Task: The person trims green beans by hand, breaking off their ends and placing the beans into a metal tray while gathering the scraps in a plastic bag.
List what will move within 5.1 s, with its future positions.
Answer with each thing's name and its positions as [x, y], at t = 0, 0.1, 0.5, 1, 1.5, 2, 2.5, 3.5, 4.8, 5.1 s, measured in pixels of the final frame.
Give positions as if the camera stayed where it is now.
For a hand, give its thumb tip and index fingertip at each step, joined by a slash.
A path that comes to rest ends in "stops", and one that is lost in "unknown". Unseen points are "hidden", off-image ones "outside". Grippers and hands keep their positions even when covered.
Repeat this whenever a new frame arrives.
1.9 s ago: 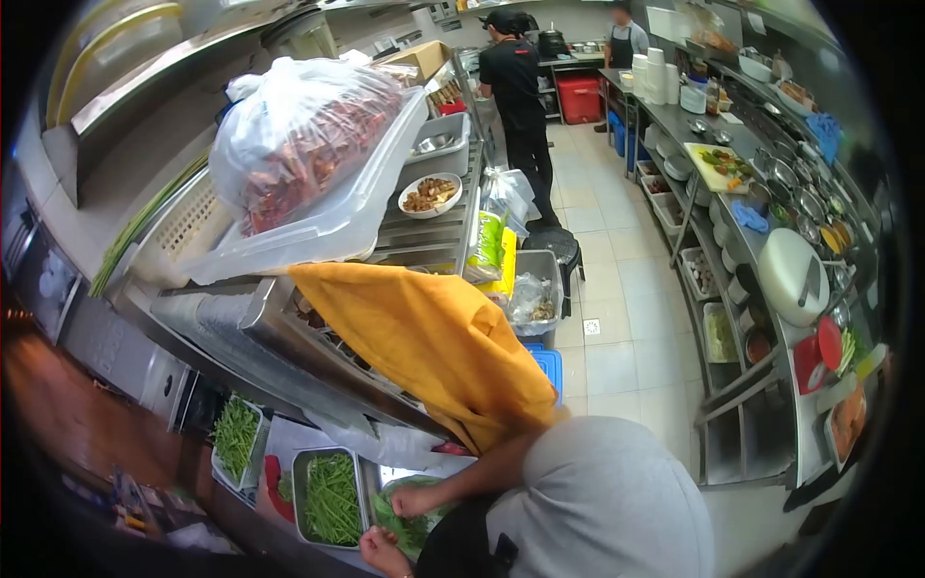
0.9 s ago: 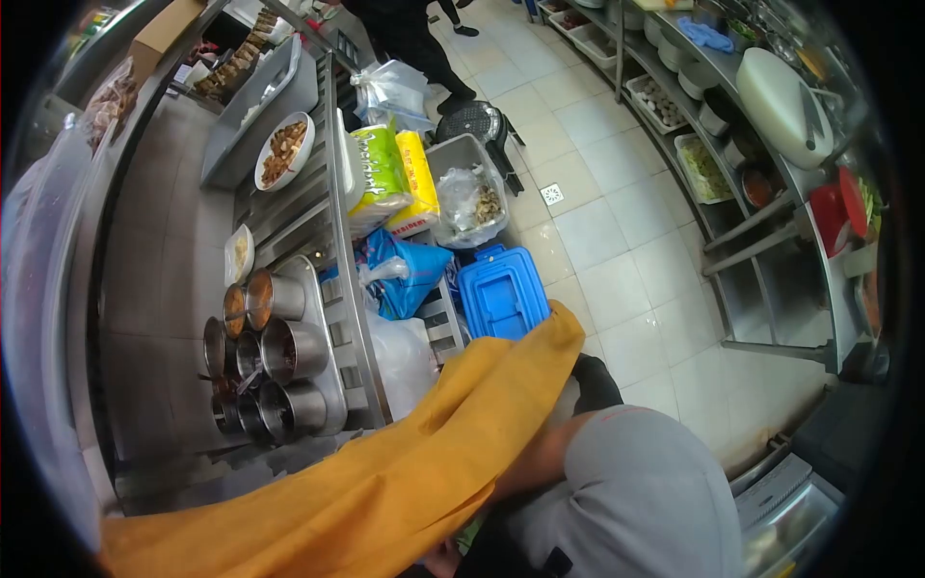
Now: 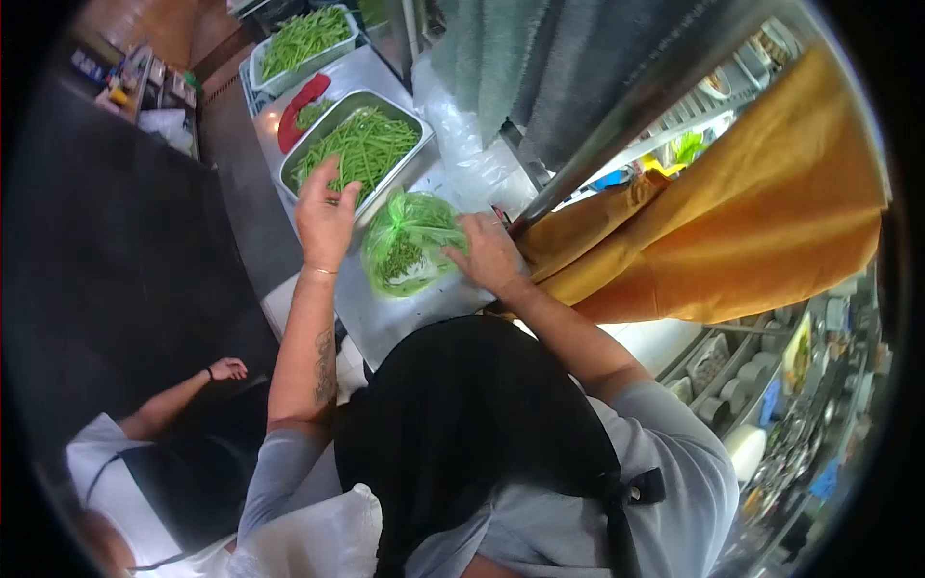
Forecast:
green plastic bag: [409, 243] [415, 246] [398, 242] [410, 235] [424, 236] [397, 259] stops
small bunch of green beans: hidden hidden hidden hidden hidden [396, 229] [390, 242] [317, 251] [384, 247] [395, 251]
left hand: [358, 180]/[354, 174] [384, 214]/[382, 208] [423, 256]/[429, 249] [446, 241]/[451, 235] [439, 247]/[445, 241] [375, 217]/[378, 207] [383, 217]/[386, 213] [301, 224]/[312, 222] [401, 243]/[397, 241] [412, 253]/[404, 251]
right hand: [447, 242]/[464, 232] [462, 235]/[475, 226] [462, 214]/[459, 222] [479, 211]/[478, 218] [489, 212]/[493, 214] [413, 240]/[416, 213] [402, 257]/[404, 242] [411, 233]/[409, 230] [414, 224]/[411, 223] [408, 237]/[411, 237]

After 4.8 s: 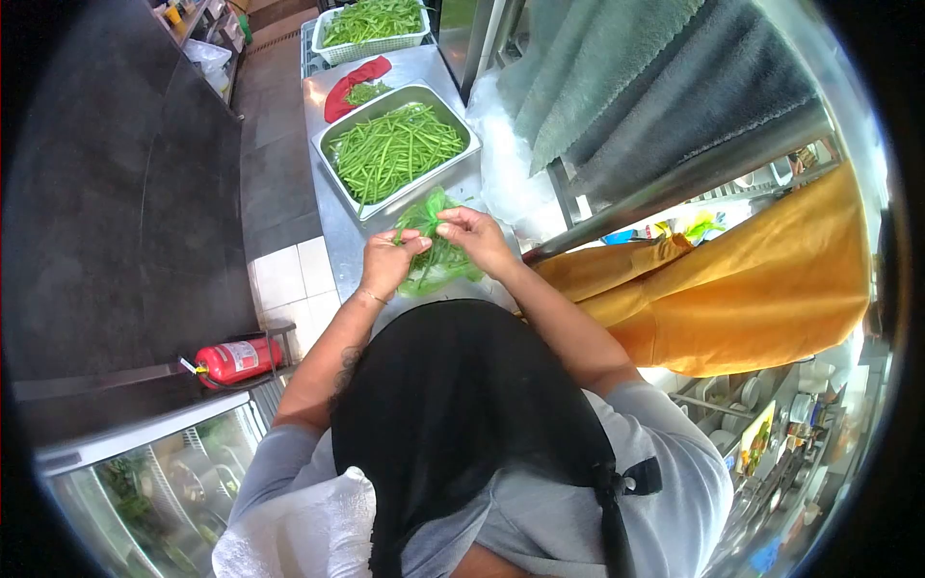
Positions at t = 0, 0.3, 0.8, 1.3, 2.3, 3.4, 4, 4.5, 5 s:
small bunch of green beans: [409, 236] [418, 243] [373, 223] [367, 222] [397, 214] [403, 220] [425, 228] [418, 225] [400, 221]
left hand: [427, 237]/[423, 234] [435, 249]/[427, 245] [403, 216]/[396, 219] [394, 210]/[388, 213] [387, 149]/[396, 152] [348, 166]/[368, 169] [438, 230]/[433, 222] [440, 230]/[442, 230] [398, 198]/[397, 200]
right hand: [445, 222]/[441, 221] [436, 233]/[438, 233] [439, 233]/[437, 232] [436, 239]/[441, 235] [427, 222]/[428, 210] [431, 215]/[425, 215] [445, 217]/[446, 217] [440, 216]/[441, 221] [426, 243]/[424, 247]

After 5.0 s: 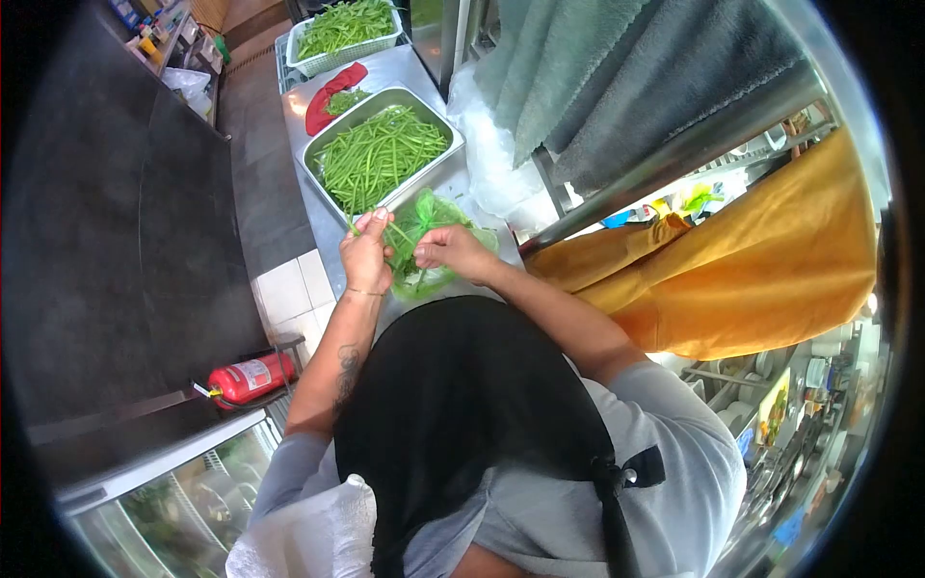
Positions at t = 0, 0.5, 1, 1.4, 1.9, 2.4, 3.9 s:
small bunch of green beans: [387, 228] [388, 223] [369, 192] hidden hidden hidden hidden
green bean: hidden hidden hidden hidden hidden [455, 219] [412, 252]
left hand: [382, 206]/[382, 208] [377, 203]/[376, 209] [382, 171]/[371, 161] [186, 524]/[196, 523] outside [314, 456]/[324, 450] [418, 252]/[414, 245]
right hand: [417, 247]/[416, 251] [419, 249]/[423, 239] [421, 251]/[433, 250] [497, 210]/[496, 209] [465, 259]/[466, 258] [455, 235]/[454, 228] [426, 244]/[428, 237]

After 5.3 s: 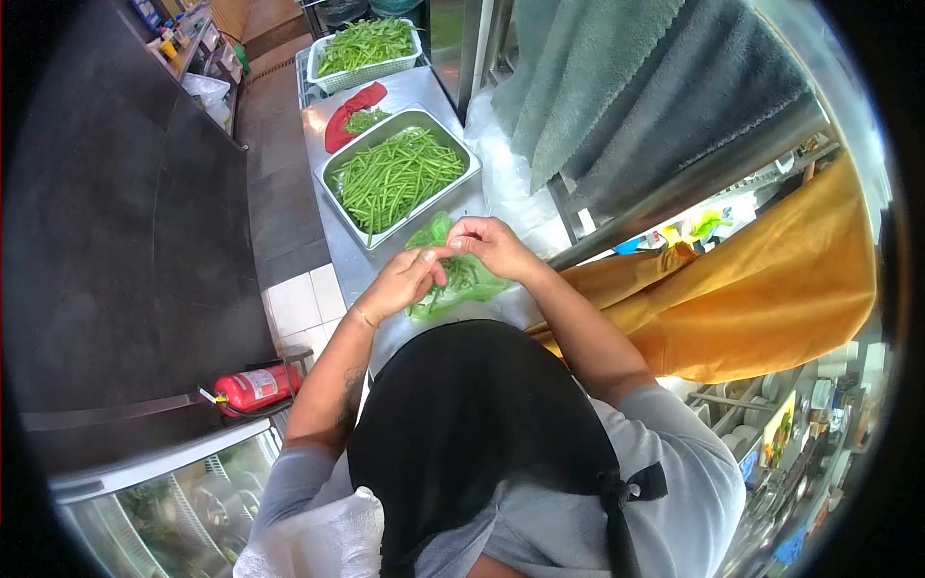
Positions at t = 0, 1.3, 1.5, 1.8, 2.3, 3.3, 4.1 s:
green bean: [438, 253] [402, 253] [407, 250] [401, 261] hidden hidden hidden
left hand: [437, 251]/[447, 270] [376, 236]/[390, 237] [371, 236]/[386, 238] [384, 237]/[394, 242] [341, 137]/[376, 137] [405, 254]/[410, 260] [382, 177]/[378, 171]
right hand: [451, 243]/[449, 244] [445, 257]/[445, 253] [436, 256]/[433, 260] [446, 282]/[446, 281] [434, 260]/[435, 239] [447, 259]/[450, 261] [461, 265]/[455, 257]

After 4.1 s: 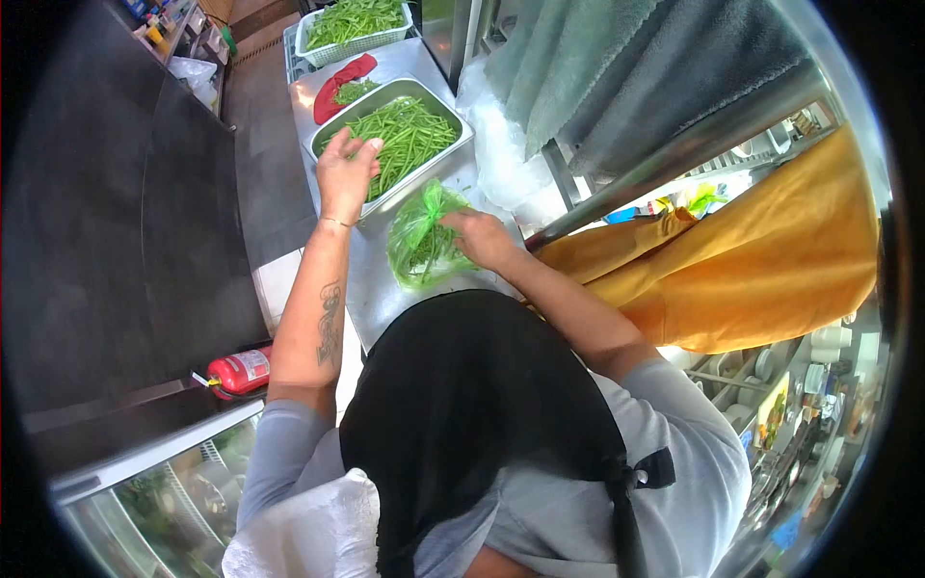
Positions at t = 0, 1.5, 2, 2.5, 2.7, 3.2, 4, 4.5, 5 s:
green bean: hidden [424, 252] [414, 238] [431, 255] [434, 257] [439, 232] hidden hidden hidden
left hand: [371, 141]/[368, 137] [428, 249]/[425, 248] [400, 219]/[402, 222] [426, 252]/[426, 240] [431, 259]/[433, 252] [432, 231]/[433, 233] [408, 125]/[394, 103] [399, 214]/[387, 194] [404, 215]/[413, 213]
right hand: [454, 231]/[448, 224] [441, 245]/[444, 244] [452, 226]/[458, 221] [441, 245]/[440, 247] [446, 251]/[445, 252] [442, 228]/[442, 230] [446, 227]/[436, 223] [450, 237]/[446, 225] [438, 234]/[436, 227]

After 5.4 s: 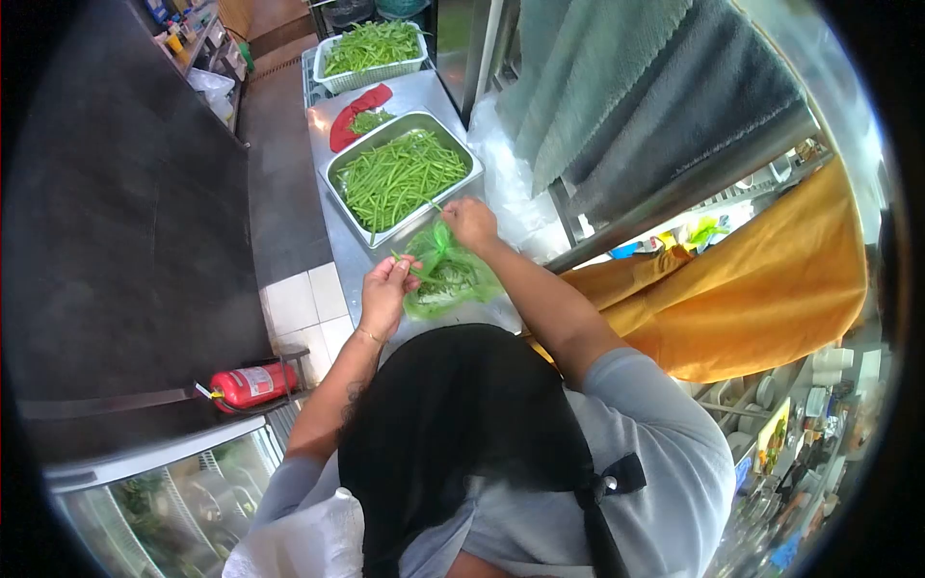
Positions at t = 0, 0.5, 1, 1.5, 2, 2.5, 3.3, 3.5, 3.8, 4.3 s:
small bunch of green beans: [409, 267] [385, 255] [399, 259] [388, 256] [393, 260] [422, 266] hidden hidden hidden hidden
left hand: [405, 257]/[414, 257] [369, 245]/[378, 241] [379, 247]/[388, 245] [371, 245]/[381, 245] [384, 246]/[392, 246] [421, 267]/[426, 266] [397, 155]/[394, 158] [425, 192]/[425, 194] [459, 281]/[468, 260] [448, 273]/[450, 264]
right hand: [444, 210]/[449, 207] [408, 238]/[409, 240] [427, 259]/[428, 262] [446, 269]/[452, 262] [447, 283]/[443, 274] [427, 258]/[430, 254] [475, 231]/[475, 231] [461, 270]/[465, 266] [464, 275]/[465, 269] [460, 266]/[460, 262]

